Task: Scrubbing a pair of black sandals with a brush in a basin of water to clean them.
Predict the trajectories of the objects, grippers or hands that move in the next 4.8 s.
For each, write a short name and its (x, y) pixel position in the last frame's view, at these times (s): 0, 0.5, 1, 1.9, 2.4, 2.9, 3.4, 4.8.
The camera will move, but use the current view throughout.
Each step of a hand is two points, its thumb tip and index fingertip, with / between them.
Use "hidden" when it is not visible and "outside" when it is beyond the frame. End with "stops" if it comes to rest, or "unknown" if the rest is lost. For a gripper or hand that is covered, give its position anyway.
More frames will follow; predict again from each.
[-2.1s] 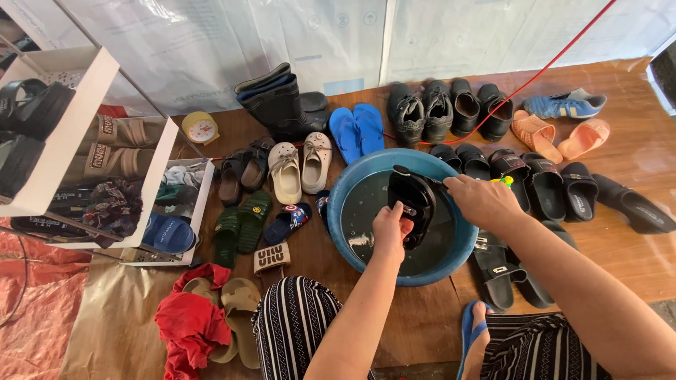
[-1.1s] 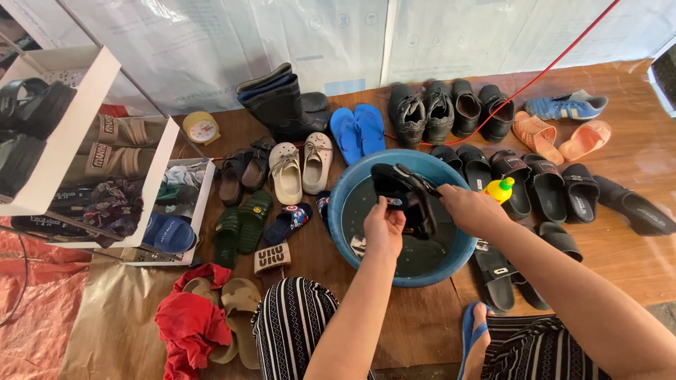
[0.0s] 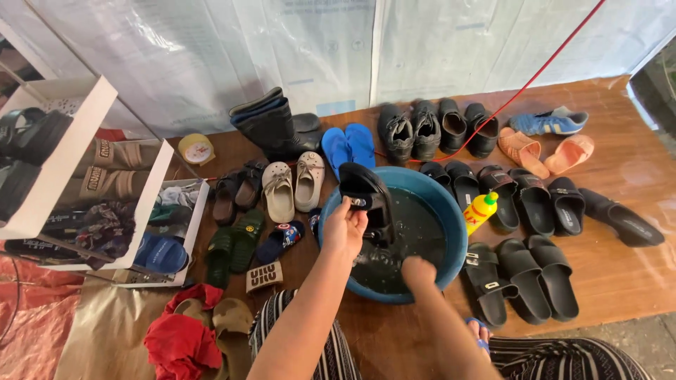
black buckled sandal: (369, 201) (363, 203) (355, 200) (354, 199) (352, 198) (358, 207) (366, 203) (399, 225)
thin black scrubbing brush: hidden (408, 206) (390, 234) (384, 234) (388, 244) (396, 220) (407, 187) (419, 194)
left hand: (346, 192)/(349, 200) (343, 195)/(345, 203) (336, 194)/(340, 202) (333, 195)/(337, 201) (332, 195)/(335, 204) (341, 197)/(342, 206) (349, 190)/(351, 204) (392, 216)/(389, 228)
right hand: (413, 265)/(411, 268) (415, 232)/(413, 222) (397, 253)/(394, 244) (385, 256)/(383, 248) (389, 263)/(387, 256) (420, 253)/(420, 257) (440, 190)/(429, 187) (444, 195)/(436, 189)

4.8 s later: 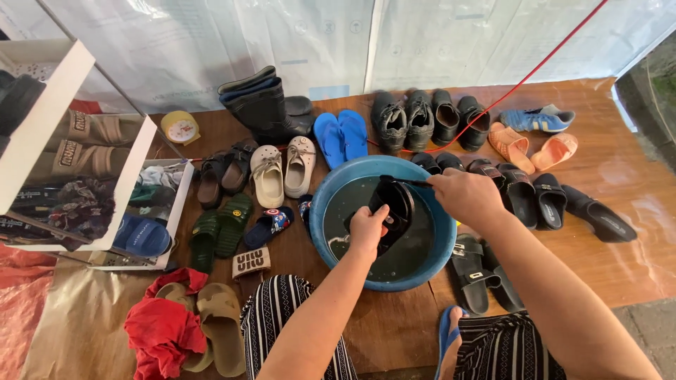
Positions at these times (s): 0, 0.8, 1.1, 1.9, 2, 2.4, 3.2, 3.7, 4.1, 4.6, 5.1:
black buckled sandal: (391, 213) (391, 210) (390, 210) (376, 207) (375, 206) (378, 205) (396, 210) (398, 210) (402, 211) (393, 211) (393, 210)
thin black scrubbing brush: (414, 183) (421, 186) (423, 191) (424, 189) (432, 199) (409, 249) hidden hidden hidden (424, 211) (416, 182)
left hand: (385, 205)/(380, 216) (385, 204)/(383, 215) (389, 204)/(385, 216) (379, 202)/(374, 212) (382, 203)/(375, 213) (386, 208)/(373, 209) (404, 214)/(395, 212) (403, 212)/(395, 211) (407, 214)/(397, 212) (402, 216)/(393, 215) (394, 195)/(389, 208)
right hand: (439, 185)/(431, 179) (445, 189)/(442, 188) (448, 189)/(448, 192) (448, 198)/(442, 197) (450, 203)/(447, 205) (430, 249)/(432, 250) (435, 197)/(430, 195) (450, 198)/(438, 197) (442, 199)/(433, 198) (448, 205)/(441, 207) (450, 196)/(431, 184)

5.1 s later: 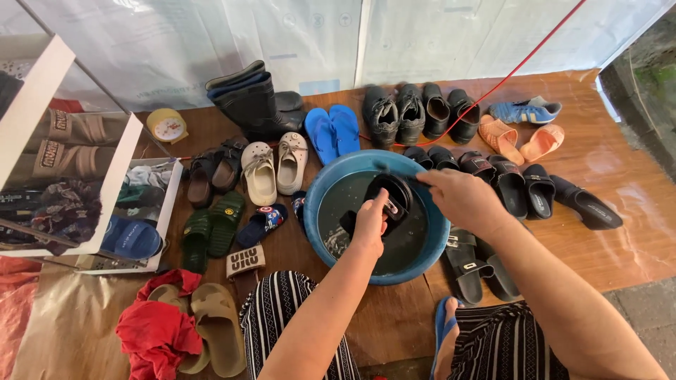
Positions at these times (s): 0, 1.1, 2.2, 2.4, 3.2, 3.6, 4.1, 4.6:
black buckled sandal: (384, 204) (380, 188) (411, 184) (403, 182) (415, 177) (420, 176) (424, 175) (442, 186)
thin black scrubbing brush: (407, 175) (378, 201) (403, 207) (409, 202) (413, 204) (432, 205) (417, 209) (391, 236)
left hand: (386, 189)/(380, 202) (385, 190)/(384, 189) (403, 219)/(400, 206) (408, 210)/(405, 201) (415, 211)/(409, 210) (428, 212)/(426, 218) (418, 220)/(415, 228) (383, 248)/(381, 252)
right hand: (440, 188)/(422, 176) (396, 200)/(398, 188) (432, 170)/(430, 173) (428, 170)/(424, 173) (441, 161)/(437, 161) (446, 158)/(441, 158) (455, 158)/(450, 157) (454, 174)/(457, 174)

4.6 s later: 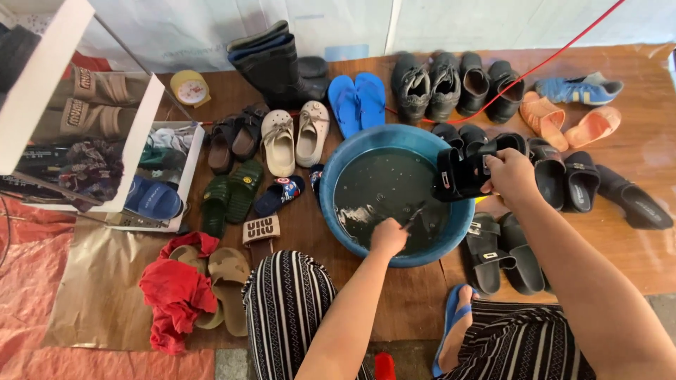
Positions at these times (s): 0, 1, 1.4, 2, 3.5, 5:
black buckled sandal: (472, 171) (442, 181) (436, 184) (438, 177) (459, 168) (455, 175)
thin black scrubbing brush: (411, 220) (439, 212) (445, 211) (426, 211) (404, 206) (400, 204)
left hand: (402, 232)/(399, 235) (432, 221)/(433, 219) (437, 222)/(438, 221) (425, 224)/(428, 224) (406, 222)/(407, 220) (396, 219)/(399, 218)
right hand: (488, 158)/(490, 159) (467, 163)/(465, 163) (457, 164)/(459, 163) (456, 162)/(463, 161) (485, 149)/(483, 147) (484, 151)/(480, 150)

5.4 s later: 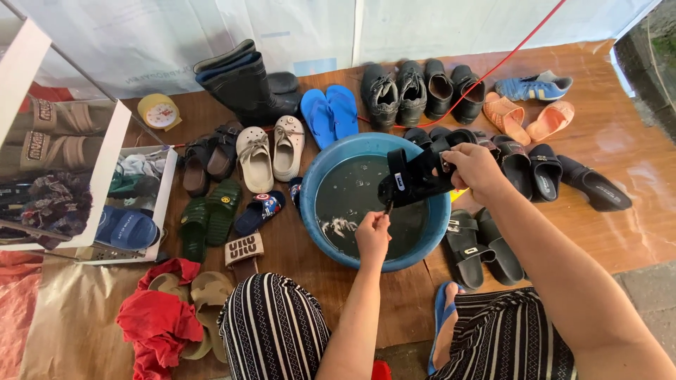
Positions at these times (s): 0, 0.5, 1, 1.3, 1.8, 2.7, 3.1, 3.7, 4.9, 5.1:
thin black scrubbing brush: (388, 209) (389, 213) (382, 213) (399, 212) (421, 217) (411, 216) (396, 207) (389, 212) (395, 213) (400, 216)
left hand: (385, 218)/(387, 218) (387, 223)/(389, 224) (381, 226)/(382, 227) (399, 222)/(398, 221) (414, 229)/(418, 229) (404, 224)/(410, 226) (390, 217)/(396, 218) (386, 220)/(390, 220) (390, 225)/(391, 227) (393, 225)/(394, 225)
right hand: (447, 153)/(444, 152) (451, 150)/(447, 149) (452, 149)/(448, 146) (451, 150)/(448, 149) (441, 156)/(440, 156) (433, 161)/(432, 161) (435, 156)/(438, 155) (440, 154)/(437, 156) (456, 146)/(451, 148) (456, 151)/(452, 155)

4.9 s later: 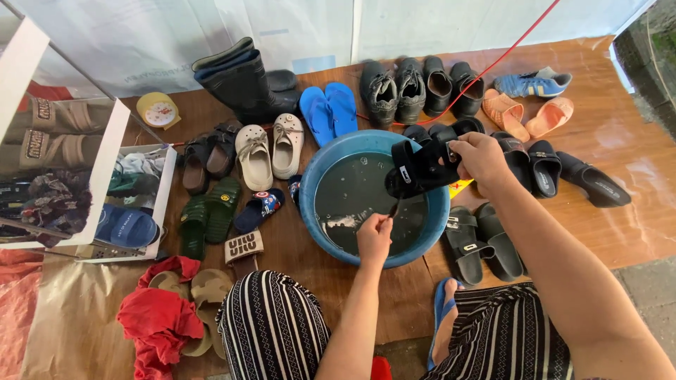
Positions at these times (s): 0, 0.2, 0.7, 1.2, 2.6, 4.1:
thin black scrubbing brush: (394, 210) (399, 213) (391, 213) (393, 212) (397, 210) (356, 226)
left hand: (388, 221)/(390, 224) (391, 222)/(392, 222) (383, 225)/(383, 225) (385, 223)/(385, 224) (394, 219)/(395, 222) (370, 240)/(369, 243)

